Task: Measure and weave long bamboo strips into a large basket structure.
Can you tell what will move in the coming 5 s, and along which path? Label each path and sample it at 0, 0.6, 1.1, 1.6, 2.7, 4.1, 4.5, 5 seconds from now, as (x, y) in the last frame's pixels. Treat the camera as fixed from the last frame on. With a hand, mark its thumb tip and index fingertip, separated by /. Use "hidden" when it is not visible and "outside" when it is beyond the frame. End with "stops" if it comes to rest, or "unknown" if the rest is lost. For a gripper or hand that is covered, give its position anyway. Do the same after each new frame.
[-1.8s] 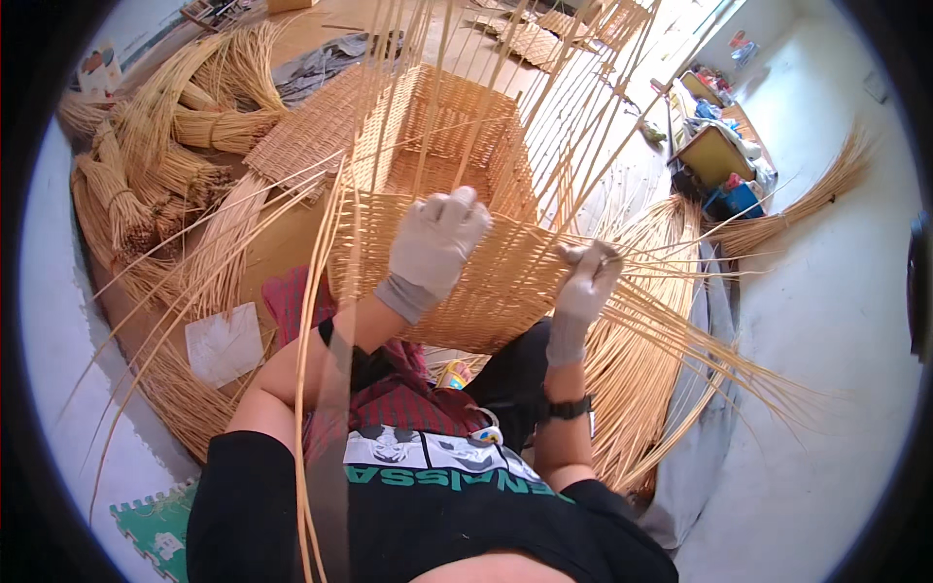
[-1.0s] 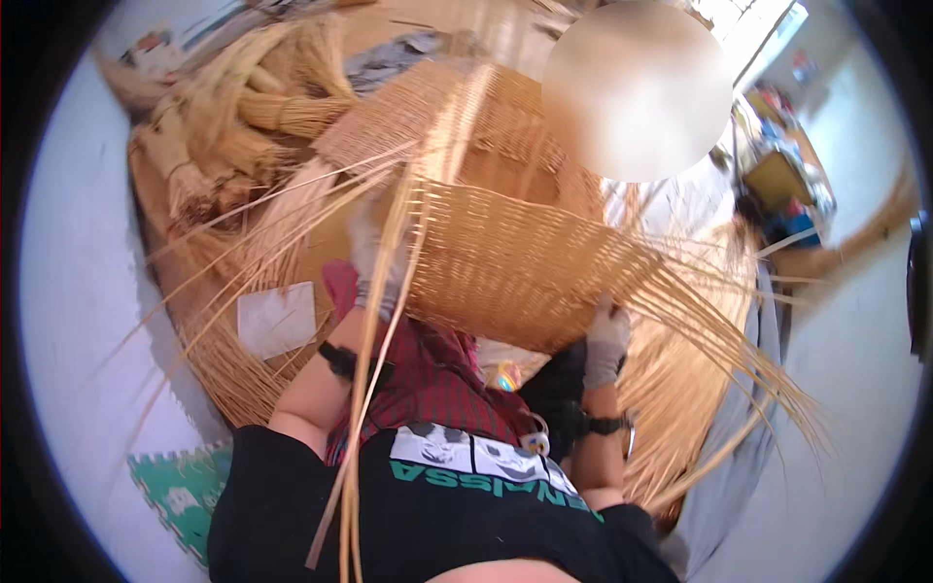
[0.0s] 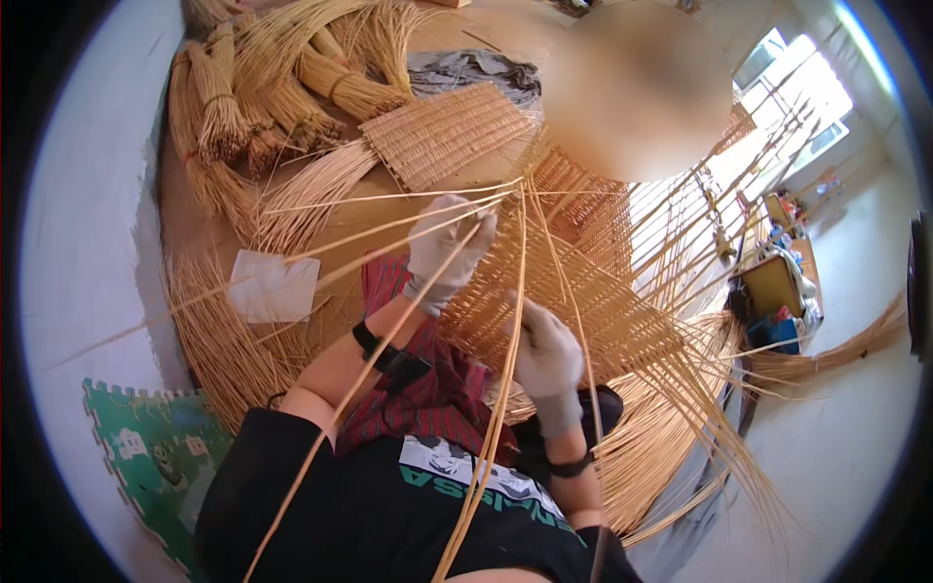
large woven rectangular basket: (561, 277) (565, 261) (579, 265) (579, 264) (576, 258) (584, 271) (573, 264) (580, 267)
left hand: (489, 227)/(483, 220) (528, 227)/(527, 199) (516, 218)/(496, 190) (567, 239)/(571, 222) (488, 234)/(464, 202) (618, 319)/(659, 301) (595, 307)/(621, 295) (533, 226)/(535, 178)
right hand: (514, 326)/(521, 303) (591, 273)/(588, 264) (626, 293)/(626, 281) (655, 248)/(688, 228) (458, 287)/(451, 260) (694, 302)/(712, 285) (633, 353)/(641, 342) (492, 280)/(499, 263)

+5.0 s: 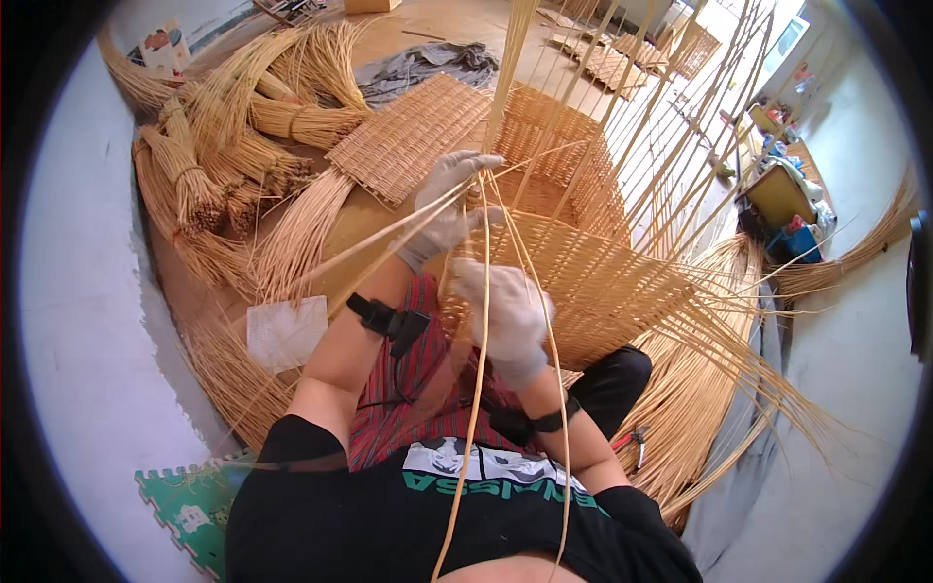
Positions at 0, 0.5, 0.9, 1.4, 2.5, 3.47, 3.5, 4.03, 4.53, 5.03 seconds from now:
long bamboo strip: hidden hidden hidden hidden hidden hidden hidden (307, 265) (307, 265) (433, 230)
left hand: (501, 213)/(489, 163) (501, 201)/(486, 183) (519, 228)/(500, 193) (606, 267)/(633, 230) (469, 228)/(462, 196) (508, 250)/(532, 208) (507, 249)/(530, 206) (517, 242)/(533, 201) (567, 263)/(590, 227) (481, 204)/(467, 185)
right hand: (469, 282)/(470, 263) (553, 147)/(566, 110) (609, 185)/(619, 158) (670, 213)/(676, 188) (535, 139)/(532, 123) (591, 137)/(607, 99) (599, 152)/(626, 118) (626, 223)/(648, 200) (664, 300)/(690, 287) (421, 273)/(420, 245)

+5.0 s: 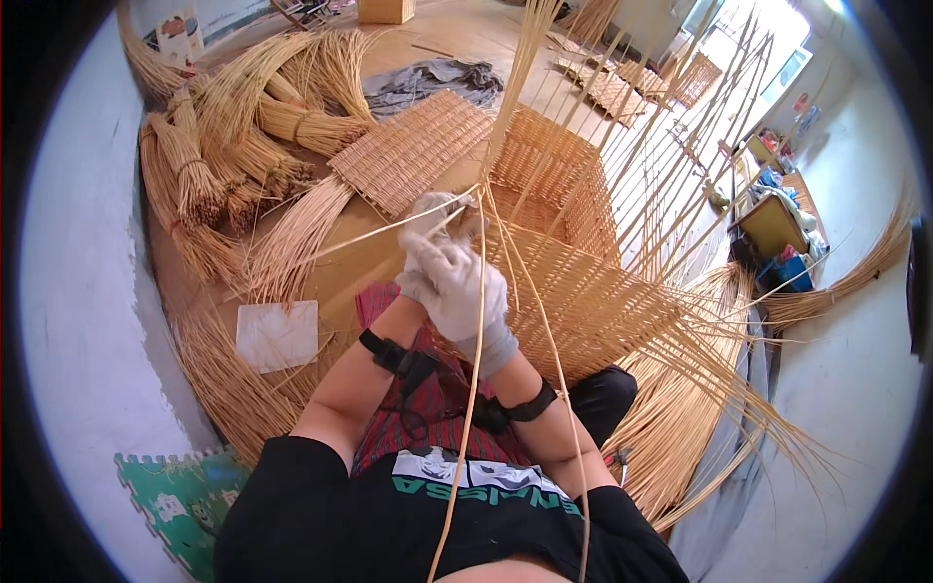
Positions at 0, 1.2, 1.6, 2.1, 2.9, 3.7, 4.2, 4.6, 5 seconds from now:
large woven rectangular basket: (561, 255) (546, 257) (556, 257) (538, 253) (547, 253) (537, 254) (539, 255) (544, 258) (581, 236)
long bamboo strip: (472, 394) (472, 394) (453, 414) (591, 273) hidden hidden hidden hidden hidden
long bamboo strip: (564, 394) (564, 394) (564, 394) (564, 394) (375, 380) (571, 234) hidden hidden hidden
long bamboo strip: (430, 240) (647, 280) hidden hidden hidden hidden hidden hidden hidden
left hand: (478, 220)/(465, 200) (542, 268)/(556, 222) (472, 223)/(463, 200) (514, 224)/(478, 210) (484, 224)/(474, 190) (497, 213)/(481, 203) (476, 232)/(457, 209) (461, 242)/(449, 218) (518, 161)/(523, 115)
right hand: (416, 282)/(417, 254) (640, 238)/(648, 214) (462, 301)/(462, 275) (588, 241)/(593, 226) (429, 258)/(429, 237) (555, 188)/(570, 168) (548, 358)/(542, 356) (516, 358)/(517, 354) (532, 365)/(525, 357)

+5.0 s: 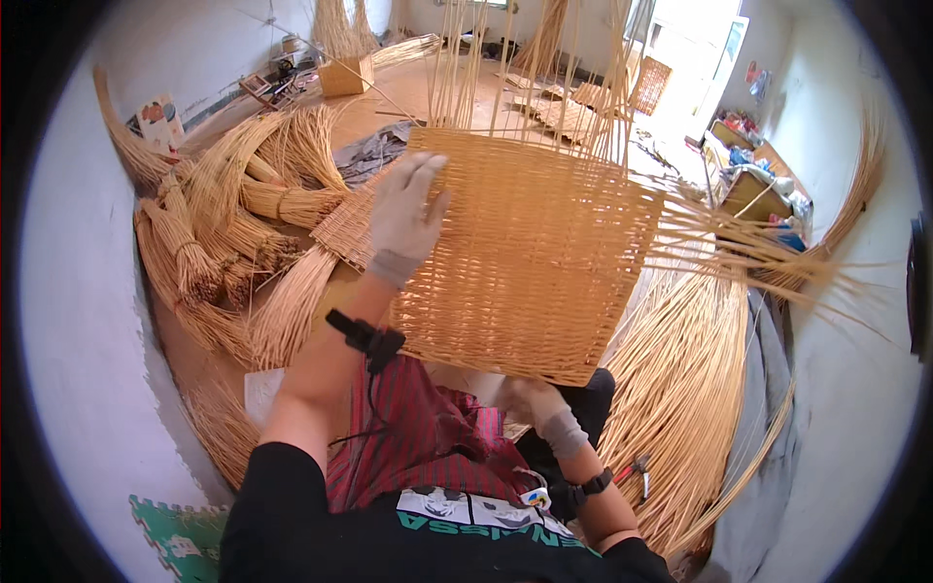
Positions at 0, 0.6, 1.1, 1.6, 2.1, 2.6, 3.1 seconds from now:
large woven rectangular basket: (522, 251) (503, 236) (523, 253) (536, 270) (546, 272) stops
small blue and white tape measure: (536, 498) (536, 498) (536, 498) (525, 475) (514, 452) (502, 428) (538, 348)
left hand: (446, 196)/(438, 155) (465, 153)/(468, 136) (466, 151)/(469, 133) (491, 279)/(512, 246) (526, 417)/(554, 375) (525, 401)/(525, 416) (539, 300)/(550, 320)
right hand: (513, 385)/(506, 380) (473, 172)/(519, 143) (587, 173)/(619, 155) (522, 513)/(526, 502) (542, 503)/(543, 497) (671, 431)/(676, 428) (632, 490)/(642, 485)

